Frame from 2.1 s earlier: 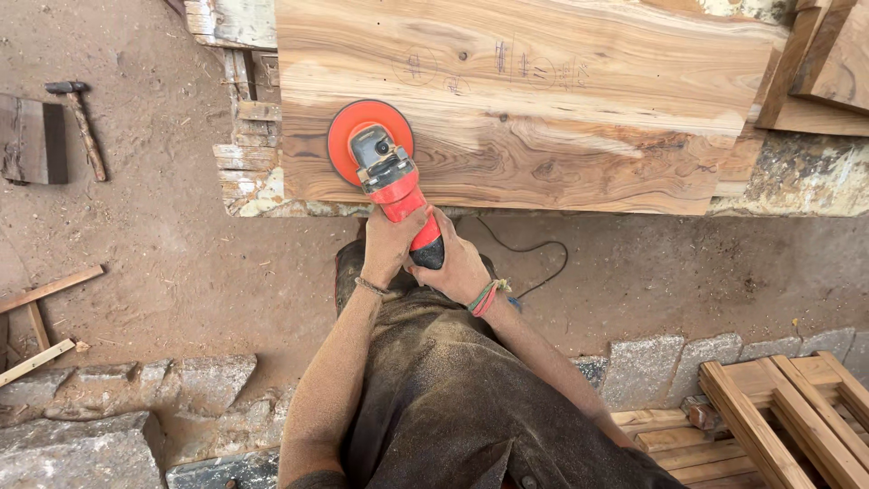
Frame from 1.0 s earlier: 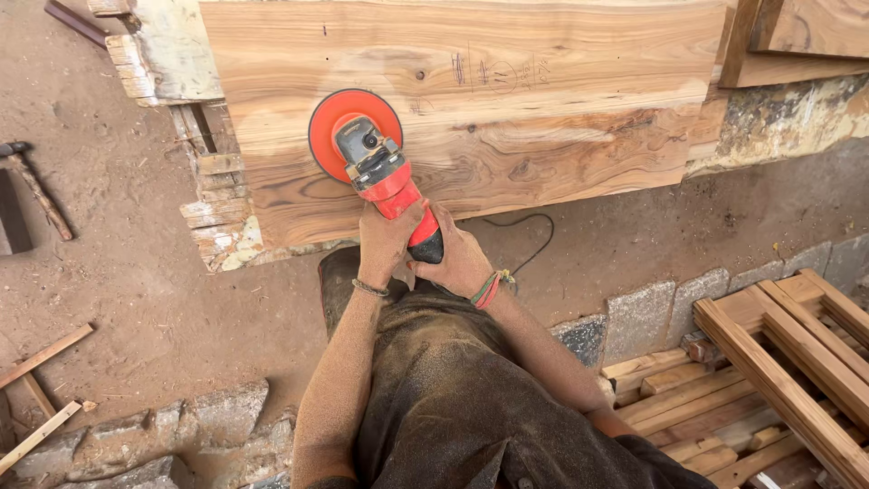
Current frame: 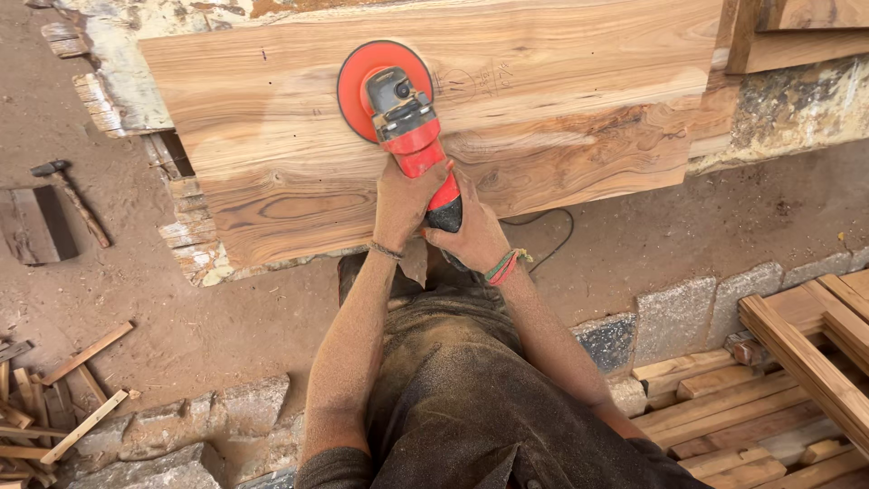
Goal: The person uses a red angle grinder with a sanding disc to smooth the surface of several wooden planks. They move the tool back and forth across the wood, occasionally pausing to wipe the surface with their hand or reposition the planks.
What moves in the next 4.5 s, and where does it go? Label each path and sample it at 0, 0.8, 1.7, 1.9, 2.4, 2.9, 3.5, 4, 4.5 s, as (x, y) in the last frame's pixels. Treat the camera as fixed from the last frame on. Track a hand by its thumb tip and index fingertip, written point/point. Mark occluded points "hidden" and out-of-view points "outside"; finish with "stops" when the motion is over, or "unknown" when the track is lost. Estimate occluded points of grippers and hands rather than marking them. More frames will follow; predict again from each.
red angle grinder with sanding disc: (410, 136) (429, 165) (460, 155) (485, 189) (399, 181) (401, 196) (296, 183) (453, 162) (342, 182)
left hand: (448, 163)/(427, 150) (458, 196)/(428, 178) (482, 188)/(461, 173) (505, 228)/(491, 206) (429, 211)/(400, 183) (421, 227)/(398, 194) (333, 203)/(321, 189) (476, 196)/(455, 176) (375, 210)/(360, 197)
right hand: (429, 232)/(458, 162) (421, 253)/(458, 198) (452, 248)/(485, 200) (458, 275)/(494, 230) (393, 266)/(426, 211) (393, 277)/(428, 227) (334, 264)/(355, 199) (446, 253)/(482, 205) (363, 270)/(390, 215)

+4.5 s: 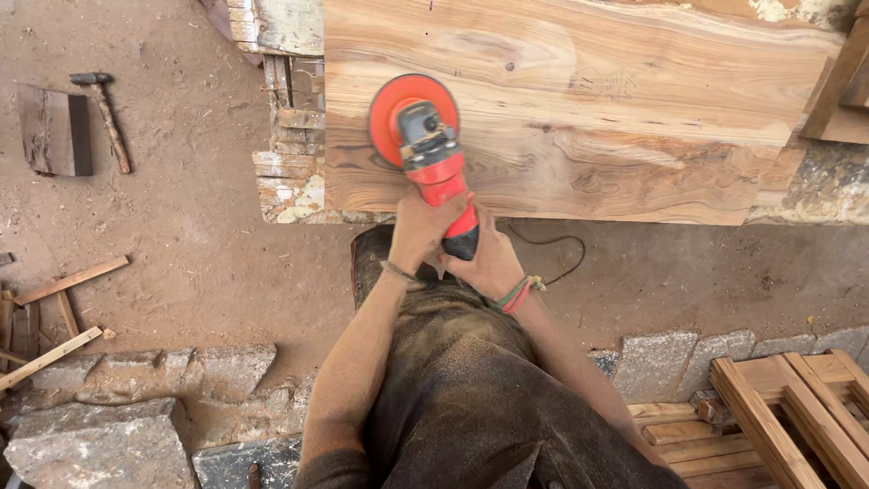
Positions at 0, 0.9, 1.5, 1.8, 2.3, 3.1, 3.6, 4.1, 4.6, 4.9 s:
red angle grinder with sanding disc: (433, 166) (372, 183) (487, 191) (553, 199) (630, 199) (759, 200) (701, 210) (700, 195) (564, 190) (410, 169)
left hand: (466, 197)/(444, 183) (413, 206)/(399, 198) (522, 210)/(503, 197) (581, 220)/(561, 209) (659, 223)/(633, 212) (772, 230)/(721, 208) (734, 239)/(696, 219) (726, 228)/(679, 199) (599, 220)/(563, 204) (450, 188)/(429, 175)
right hand: (440, 256)/(472, 205) (411, 270)/(434, 209) (515, 273)/(534, 215) (573, 279)/(593, 226) (637, 277)/(654, 227) (725, 255)/(744, 235) (678, 276)/(699, 241) (671, 261)/(690, 237) (566, 275)/(585, 229) (449, 254)/(461, 196)

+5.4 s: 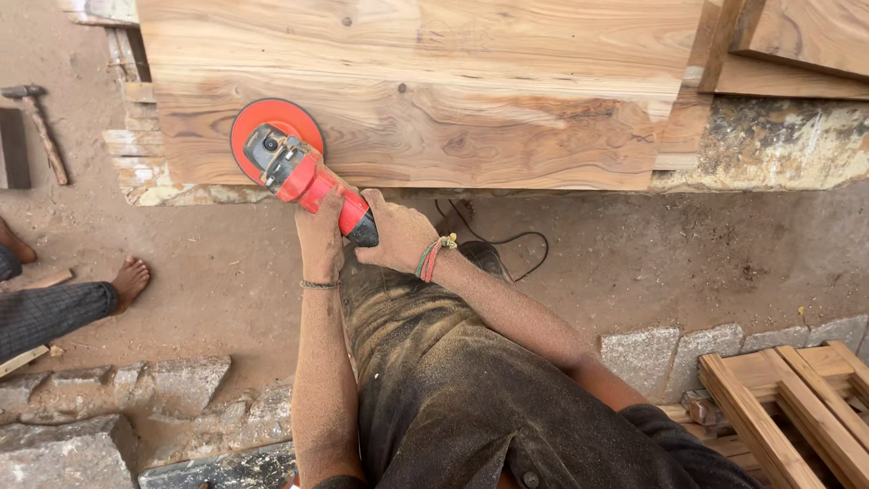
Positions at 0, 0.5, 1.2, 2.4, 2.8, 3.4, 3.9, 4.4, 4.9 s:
red angle grinder with sanding disc: (300, 175) (498, 155) (605, 157) (773, 210) (732, 171) (787, 241) (827, 252) outside outside
left hand: (339, 188)/(330, 173) (532, 178)/(516, 166) (638, 183)/(615, 176) (780, 249)/(727, 210) (677, 212)/(649, 156) (336, 79)/(256, 27) (614, 134)/(612, 63) (584, 201)/(593, 143) (446, 164)/(436, 109)
right hand: (359, 255)/(371, 194) (527, 241)/(542, 187) (608, 238)/(629, 193) (712, 262)/(745, 234) (661, 220)/(683, 194) (687, 244)/(704, 235) (743, 265)/(753, 255) (860, 280)/(851, 267) outside

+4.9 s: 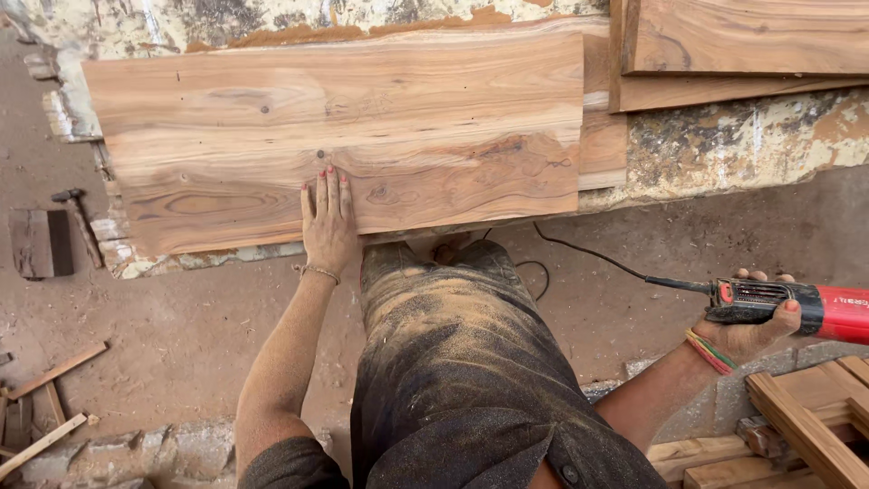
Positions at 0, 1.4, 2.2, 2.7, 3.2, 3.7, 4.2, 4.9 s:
red angle grinder with sanding disc: (839, 312) (792, 377) (752, 371) (702, 355) (646, 300) (448, 219) (272, 216) (173, 205)
wide wooden plank with pale streak: (346, 136) (347, 109) (315, 121) (335, 149) (353, 155) (358, 132) stops
left hand: (359, 226)/(340, 180) (343, 28)/(281, 24) (356, 25)/outside (406, 61)/(375, 47) (432, 241)/(419, 214) (466, 249)/(461, 223) (298, 239)/(296, 216) (192, 228)/(198, 215)
right hand: (793, 306)/(798, 286) (716, 368)/(727, 359) (653, 359)/(670, 356) (611, 345)/(635, 342) (569, 323)/(612, 313) (453, 290)/(475, 234) (306, 288)/(315, 216) (208, 277)/(226, 218)

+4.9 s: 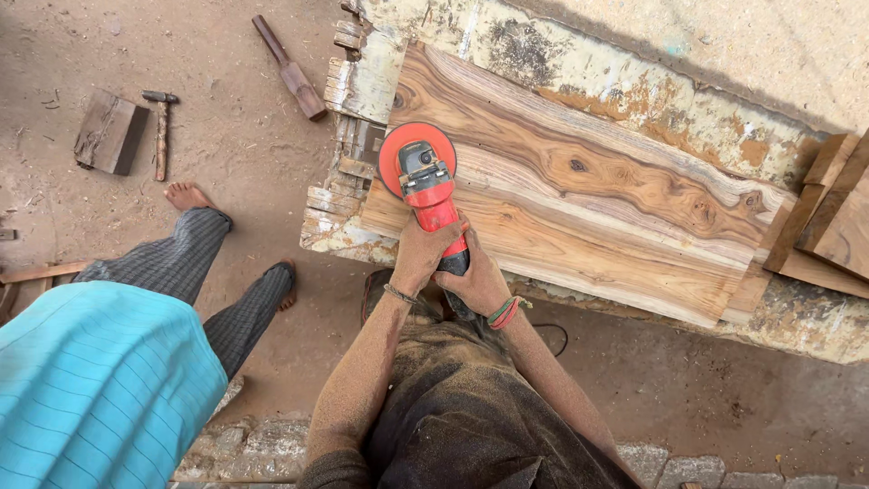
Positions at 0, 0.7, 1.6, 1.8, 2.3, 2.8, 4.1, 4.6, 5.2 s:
red angle grinder with sanding disc: (429, 193) (488, 202) (551, 196) (597, 217) (620, 220) (532, 211) (560, 212) (464, 163) (363, 152)
left hand: (461, 226)/(449, 212) (519, 237)/(502, 220) (580, 237)/(559, 215) (624, 254)/(601, 227) (636, 257)/(610, 237) (553, 245)/(525, 219) (580, 247)/(553, 220) (486, 198)/(454, 170) (392, 183)/(377, 169)
right hand: (435, 276)/(460, 222) (482, 279)/(513, 227) (534, 267)/(565, 229) (575, 275)/(600, 243) (592, 273)/(622, 245) (510, 276)/(539, 240) (538, 277)/(565, 241) (453, 246)/(479, 195) (362, 239)/(403, 177)

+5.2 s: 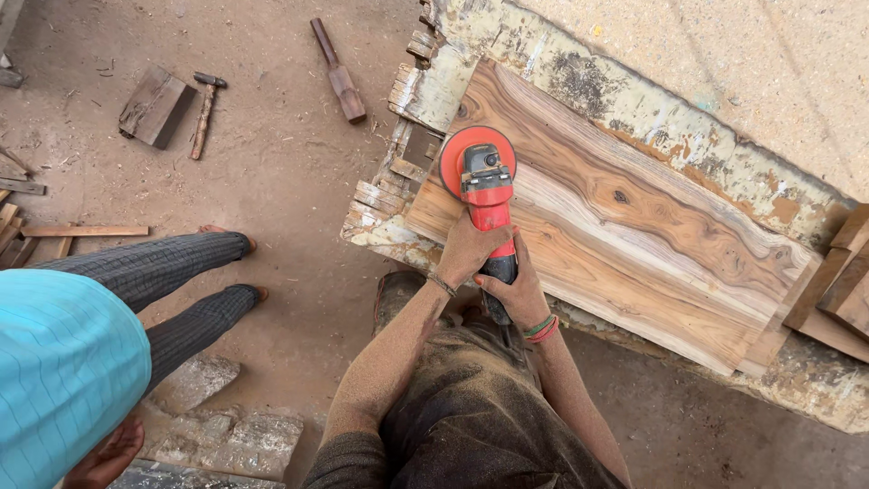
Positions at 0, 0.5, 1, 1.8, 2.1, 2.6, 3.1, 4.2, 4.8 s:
red angle grinder with sanding disc: (486, 196) (531, 227) (627, 282) (730, 329) (742, 337) (778, 343) (715, 315) (563, 244) (683, 306)
left hand: (513, 230)/(491, 211) (556, 263)/(538, 246) (651, 320)/(624, 289) (750, 367)/(718, 336) (761, 374)/(727, 342) (788, 380)/(742, 343) (731, 358)/(682, 320) (589, 271)/(570, 252) (705, 334)/(684, 311)
right hand: (475, 279)/(518, 224) (518, 305)/(554, 259) (606, 352)/(637, 312) (708, 392)/(727, 356) (727, 398)/(734, 361) (759, 399)/(767, 370) (703, 385)/(704, 346) (567, 321)/(580, 266) (679, 375)/(691, 324)

